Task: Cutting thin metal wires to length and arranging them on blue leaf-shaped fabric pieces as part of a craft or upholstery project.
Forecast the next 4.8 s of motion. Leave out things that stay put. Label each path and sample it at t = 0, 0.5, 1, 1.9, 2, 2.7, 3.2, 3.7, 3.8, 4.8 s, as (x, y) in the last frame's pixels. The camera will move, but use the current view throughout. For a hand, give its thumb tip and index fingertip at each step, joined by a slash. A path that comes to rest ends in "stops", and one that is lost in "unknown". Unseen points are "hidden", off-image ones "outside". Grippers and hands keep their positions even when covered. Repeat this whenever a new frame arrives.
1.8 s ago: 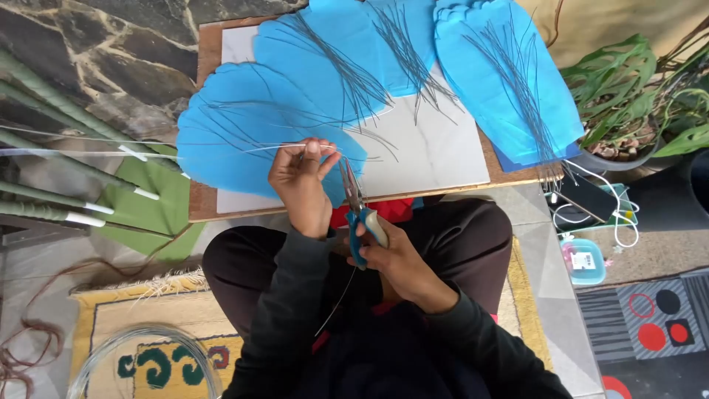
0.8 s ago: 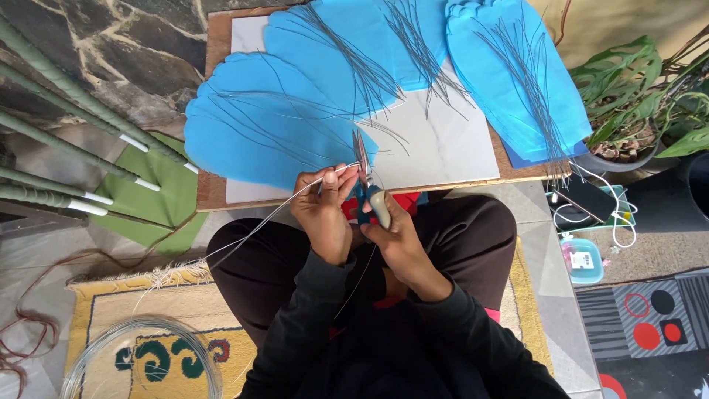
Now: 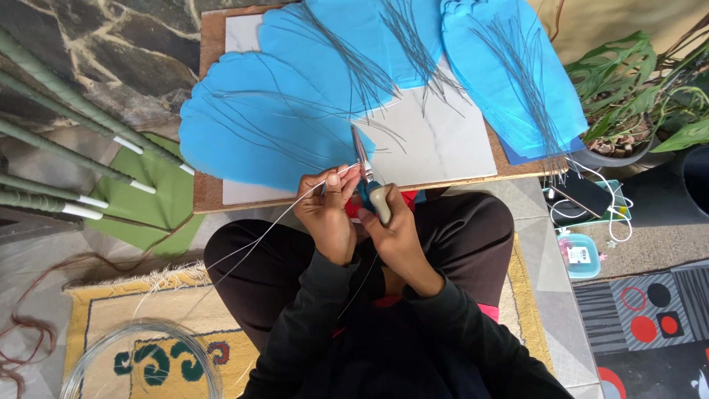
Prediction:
thin silver wire piece: (274, 223) (287, 217) (282, 210) (272, 198) (271, 204) (280, 219) (281, 221) (294, 228) (308, 241) (277, 214)
thin silver wire piece: (236, 252) (258, 245) (251, 238) (250, 207) (246, 214) (241, 241) (245, 245) (265, 257) (285, 275) (249, 233)
long silver wire strand of the coil: (359, 286) (370, 265) (366, 270) (357, 278) (359, 268) (364, 268) hidden hidden hidden hidden
left hand: (333, 173)/(338, 174) (340, 166)/(343, 167) (340, 164)/(345, 166) (344, 164)/(349, 167) (345, 165)/(351, 169) (344, 168)/(350, 170) (341, 170)/(345, 171) (348, 172)/(351, 174) (352, 173)/(359, 174) (345, 168)/(350, 172)
right hand: (363, 210)/(370, 209) (355, 186)/(369, 195) (371, 186)/(378, 195) (375, 193)/(370, 208) (376, 196)/(370, 209) (370, 200)/(368, 212) (369, 202)/(368, 214) (369, 195)/(372, 215) (371, 190)/(374, 201) (370, 198)/(384, 190)

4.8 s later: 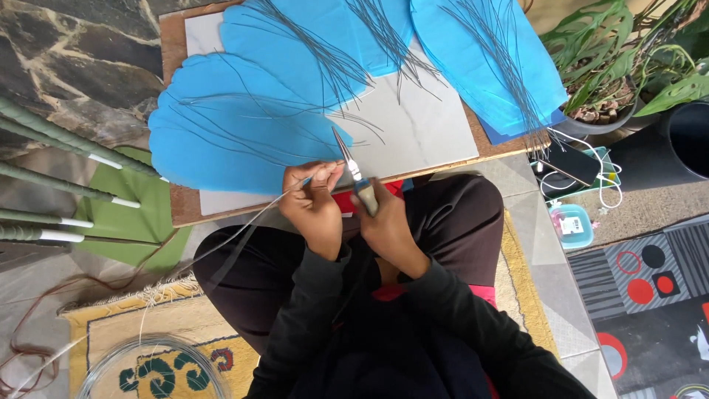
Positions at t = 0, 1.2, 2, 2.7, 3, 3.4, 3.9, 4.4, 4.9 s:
blue and cream needle-nose pliers: (356, 176) (441, 152) (408, 202) (428, 118) (418, 112) (413, 112) (422, 114) stops
thin silver wire piece: (253, 222) (210, 137) (289, 139) (271, 116) (256, 95) (258, 99) (257, 110) (247, 103) (250, 88)
thin silver wire piece: (225, 245) (220, 128) (279, 130) (263, 110) (250, 91) (251, 95) (247, 105) (234, 92) (233, 78)
long silver wire strand of the coil: hidden (393, 216) hidden hidden hidden hidden (365, 228) (337, 186) (301, 186)
left hand: (318, 166)/(325, 171) (350, 173)/(352, 176) (374, 175)/(379, 183) (363, 168)/(368, 174) (371, 169)/(377, 173) (367, 171)/(373, 173) (366, 181)/(371, 186) (334, 184)/(344, 186) (312, 199)/(322, 193)
right hand: (349, 194)/(364, 184) (467, 150)/(436, 180) (446, 249)/(400, 217) (436, 142)/(446, 132) (423, 136)/(432, 123) (421, 136)/(429, 119) (284, 118)/(282, 111) (252, 115)/(257, 114) (273, 108)/(272, 110)

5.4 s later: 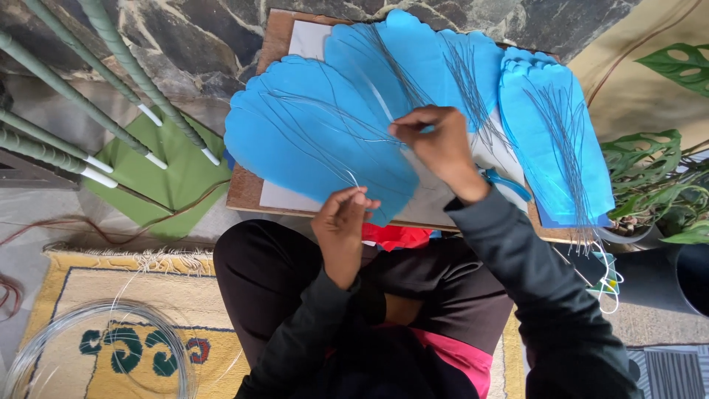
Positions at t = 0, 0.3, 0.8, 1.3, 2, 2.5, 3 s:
thin silver wire piece: (384, 109) (379, 167) (377, 182) (418, 201) (436, 217) (445, 227) (427, 210)
long silver wire strand of the coil: (354, 181) (358, 172) (393, 277) (412, 234) (425, 243) (427, 253) (405, 301)
left hand: (361, 196)/(364, 187) (364, 185)/(368, 173) (375, 191)/(382, 182) (414, 208)/(420, 201) (437, 224)/(443, 226) (441, 230)/(447, 233) (429, 211)/(438, 216)
right hand: (394, 129)/(389, 123) (393, 228)/(393, 225) (379, 257)/(379, 257) (425, 192)/(424, 182) (441, 208)/(441, 199) (451, 210)/(448, 205) (428, 197)/(426, 185)

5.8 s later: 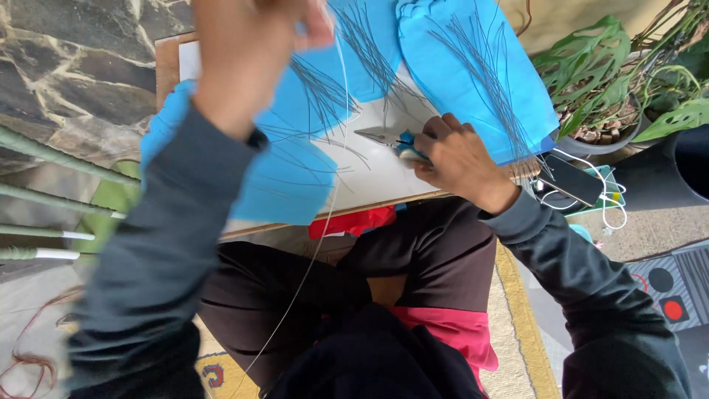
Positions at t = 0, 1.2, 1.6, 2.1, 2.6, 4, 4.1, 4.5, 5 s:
blue and cream needle-nose pliers: (403, 143) (319, 178) (318, 174) (322, 168) (316, 165) (317, 173) (322, 177) (345, 190) (347, 192)
thin silver wire piece: (332, 28) (207, 190) (218, 199) (232, 205) (241, 196) (227, 170) hidden hidden hidden
long silver wire strand of the coil: (305, 277) hidden hidden hidden hidden hidden hidden (302, 287) (297, 291)
left hand: outside/(318, 20) (274, 154)/(280, 154) (273, 160)/(278, 161) (280, 160)/(286, 160) (278, 156)/(282, 155) (278, 153)/(284, 156) (280, 154)/(286, 155) (264, 192)/(268, 185) (248, 183)/(259, 192)
right hand: (413, 164)/(421, 150) (311, 222)/(314, 207) (311, 219)/(310, 204) (315, 194)/(319, 184) (315, 178)/(316, 188) (314, 188)/(312, 202) (318, 192)/(317, 204) (337, 211)/(341, 222) (341, 212)/(343, 220)

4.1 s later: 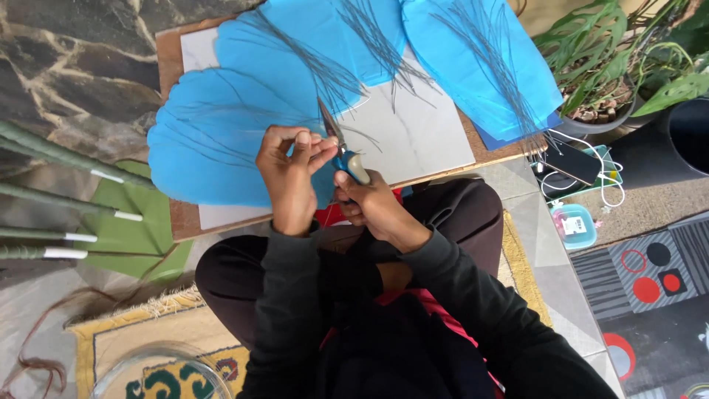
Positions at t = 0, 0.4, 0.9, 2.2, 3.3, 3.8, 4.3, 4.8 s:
blue and cream needle-nose pliers: (342, 155) (367, 167) (371, 169) (377, 179) (335, 222) (411, 164) (415, 127) (410, 121)
thin silver wire piece: hidden hidden hidden (220, 196) (216, 162) (278, 161) (289, 135) (293, 133)
long silver wire strand of the coil: hidden (326, 265) (321, 270) (324, 289) (316, 269) (326, 227) (326, 202) (325, 203)
left hand: (302, 132)/(308, 133) (285, 173)/(286, 167) (264, 168)/(274, 176) (186, 180)/(205, 161) (327, 201)/(322, 219) (330, 175)/(333, 171) (343, 146)/(343, 143) (345, 143)/(345, 139)
right hand: (338, 170)/(336, 184) (358, 189)/(362, 200) (362, 190)/(364, 198) (366, 201)/(374, 215) (345, 254)/(342, 248) (417, 177)/(407, 180) (416, 141)/(426, 131) (412, 131)/(413, 118)

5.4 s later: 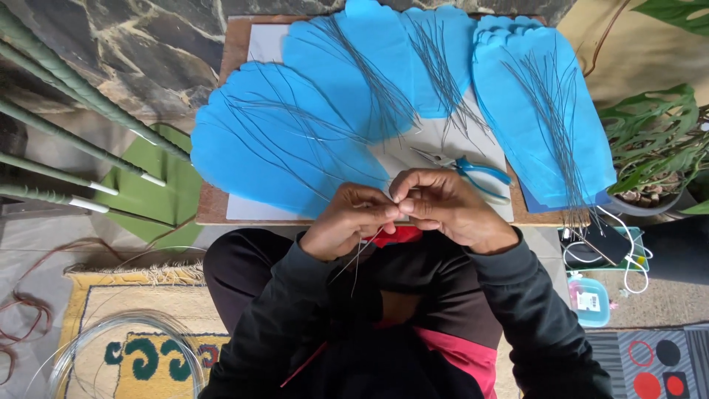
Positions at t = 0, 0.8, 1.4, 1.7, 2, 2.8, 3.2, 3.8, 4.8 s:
thin silver wire piece: (360, 177) (343, 166) (315, 134) (322, 134) (327, 149) (330, 141) (342, 135) (382, 160) (389, 171)
long silver wire strand of the coil: (359, 253) (368, 269) hidden hidden hidden (365, 239) (391, 179) (387, 162) (387, 179)
left hand: (397, 212)/(399, 215) (401, 201)/(403, 200) (391, 196)/(392, 195) (387, 199)/(393, 193) (385, 191)/(390, 182) (383, 188)/(389, 197) (368, 181)/(379, 168) (369, 227)/(387, 209) (373, 240)/(390, 223)
right hand: (400, 205)/(398, 200) (398, 191)/(395, 183) (396, 181)/(395, 182) (405, 183)/(398, 180) (395, 166)/(395, 178) (386, 182)/(378, 177) (402, 150)/(393, 164) (404, 111)/(393, 112) (411, 108)/(400, 107)

